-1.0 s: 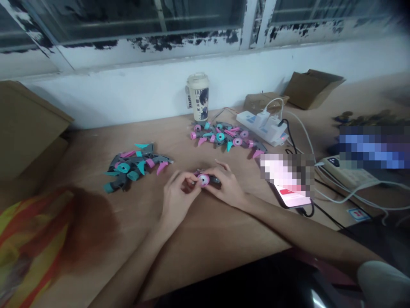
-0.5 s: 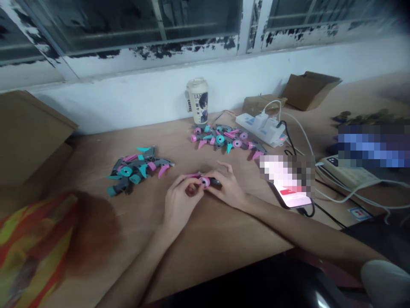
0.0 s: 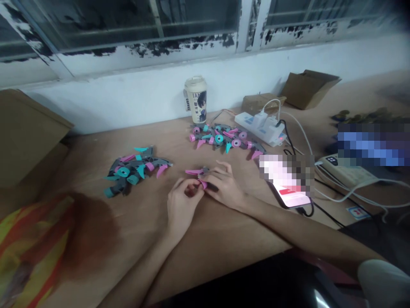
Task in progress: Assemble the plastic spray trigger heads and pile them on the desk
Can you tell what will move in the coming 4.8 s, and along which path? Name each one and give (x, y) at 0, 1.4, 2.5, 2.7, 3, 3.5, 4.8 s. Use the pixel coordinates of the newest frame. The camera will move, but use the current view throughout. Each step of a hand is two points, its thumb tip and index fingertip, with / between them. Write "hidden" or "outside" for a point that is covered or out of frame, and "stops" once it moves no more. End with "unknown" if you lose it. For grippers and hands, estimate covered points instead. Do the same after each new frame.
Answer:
pink and grey spray trigger head: (205, 179) (158, 164) (162, 163) stops
pink and grey spray trigger head: hidden (197, 140) (194, 149) (198, 163) (207, 185) (211, 195) (211, 189)
left hand: (200, 187)/(200, 186) (193, 186)/(193, 188) (191, 184)/(193, 183) (186, 178)/(186, 177) (197, 184)/(196, 179) (203, 193)/(199, 188) (196, 186)/(197, 187)
right hand: (205, 185)/(200, 182) (146, 168)/(153, 157) (189, 149)/(189, 146) (194, 164)/(192, 157) (202, 184)/(198, 179) (201, 197)/(196, 190) (205, 187)/(203, 183)

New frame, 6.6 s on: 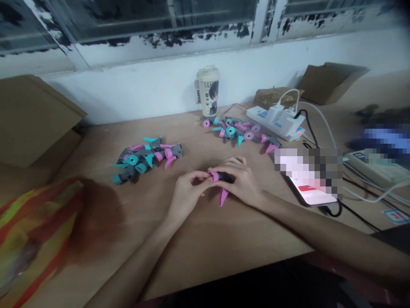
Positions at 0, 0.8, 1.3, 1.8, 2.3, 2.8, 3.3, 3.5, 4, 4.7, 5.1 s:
pink and grey spray trigger head: (170, 154) (170, 154) (170, 154) (170, 154) (170, 154) (170, 154) (170, 154) (170, 154) (174, 178) (154, 160) (154, 160)
pink and grey spray trigger head: (222, 181) (219, 171) (166, 133) (184, 154) (184, 154) (184, 154) (184, 154) (184, 154) (181, 155) (170, 144) (170, 144)
left hand: (213, 180)/(213, 180) (203, 171)/(204, 175) (201, 181)/(201, 180) unknown
right hand: (211, 183)/(209, 173) (209, 172)/(210, 163) (149, 138)/(160, 136) (153, 250)/(165, 231) (171, 291)/(179, 245) (163, 295)/(173, 251) (175, 251)/(179, 226) (167, 285)/(151, 248) (180, 166)/(184, 148) (202, 152)/(200, 141) (236, 119)/(243, 116)

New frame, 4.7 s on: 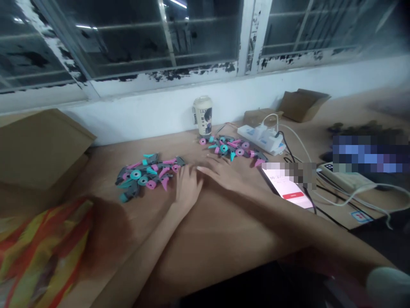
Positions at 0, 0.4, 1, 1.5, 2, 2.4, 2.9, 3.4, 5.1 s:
pink and grey spray trigger head: hidden hidden hidden (213, 170) (213, 170) (215, 168) (213, 166) (214, 192) (212, 191)
teal and grey spray trigger head: hidden hidden (234, 168) (235, 173) (228, 163) (237, 162) (234, 159) stops
pile of pink and teal spray trigger heads: (232, 149) (229, 145) (223, 150) (222, 158) (215, 155) (219, 152) stops
left hand: (200, 177)/(199, 168) (201, 143)/(196, 140) (212, 145)/(210, 143) (218, 140)/(214, 133) (209, 142)/(208, 141) (220, 175)/(214, 159) (218, 169)/(216, 161) (211, 203)/(214, 188) (173, 166)/(165, 157)
right hand: (201, 170)/(199, 159) (228, 140)/(235, 136) (219, 150)/(227, 142) (228, 171)/(239, 149) (219, 163)/(228, 146) (227, 195)/(227, 168) (226, 181)/(231, 163) (220, 175)/(223, 171) (209, 200)/(209, 192)

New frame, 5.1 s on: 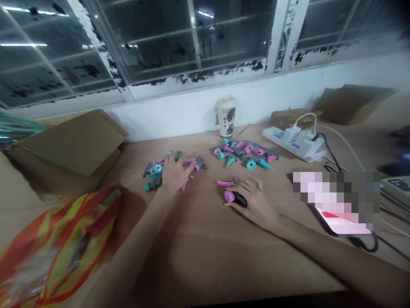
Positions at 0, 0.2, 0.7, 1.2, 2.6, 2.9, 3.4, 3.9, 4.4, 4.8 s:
left hand: (193, 163)/(186, 154) (199, 166)/(199, 162) (213, 189)/(215, 185) (234, 200)/(233, 190) (230, 200)/(233, 196) (231, 196)/(233, 195) (234, 200)/(233, 198) (233, 202)/(230, 195) (230, 199)/(227, 198) (229, 199)/(226, 198)

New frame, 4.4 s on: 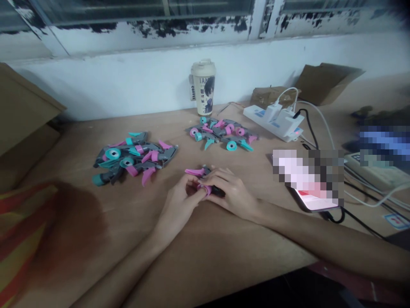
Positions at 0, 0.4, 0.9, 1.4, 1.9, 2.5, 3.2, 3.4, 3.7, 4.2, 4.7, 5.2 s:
pink and grey spray trigger head: (209, 185) (208, 185) (207, 183) (208, 186) (207, 186) (208, 186) (211, 181) (210, 182) (210, 181) (210, 176) (211, 177) (211, 181)
left hand: (206, 188)/(202, 187) (205, 188)/(202, 187) (205, 189)/(204, 185) (203, 186)/(204, 186) (202, 186)/(204, 187) (203, 189)/(203, 186) (199, 189)/(203, 191) (200, 190)/(202, 192) (198, 187)/(202, 188) (192, 189)/(197, 188) (200, 193)/(211, 189) (201, 192)/(202, 190)
right hand: (203, 197)/(201, 188) (203, 197)/(200, 190) (203, 196)/(200, 187) (201, 198)/(202, 195) (202, 198)/(204, 194) (201, 197)/(204, 192) (202, 192)/(201, 183) (202, 193)/(202, 183) (202, 194)/(202, 181) (203, 192)/(206, 176) (205, 192)/(208, 179) (206, 195)/(205, 183)

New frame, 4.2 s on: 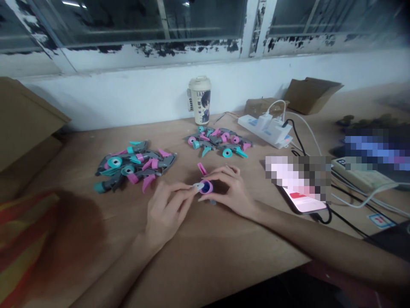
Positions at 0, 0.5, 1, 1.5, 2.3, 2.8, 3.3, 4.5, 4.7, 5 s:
pink and grey spray trigger head: (208, 182) (209, 183) (209, 187) (208, 187) (198, 159) (145, 162) stops
teal and grey spray trigger head: (233, 151) (233, 151) (233, 151) (233, 151) (233, 151) (233, 151) (234, 153) (212, 198) (212, 202) (212, 206)
left hand: (191, 194)/(195, 193) (199, 198)/(208, 194) (200, 197)/(200, 195) (200, 197)/(200, 198) (189, 194)/(190, 190) (192, 199)/(191, 191) (194, 200)/(196, 190) (205, 203)/(201, 197) stops
right hand: (202, 197)/(204, 182) (203, 197)/(206, 185) (204, 199)/(203, 189) (204, 200)/(201, 190) (183, 165)/(188, 157) (128, 175)/(133, 158) (219, 154)/(217, 146) (200, 213)/(203, 197) (199, 216)/(204, 201) (198, 212)/(205, 202)

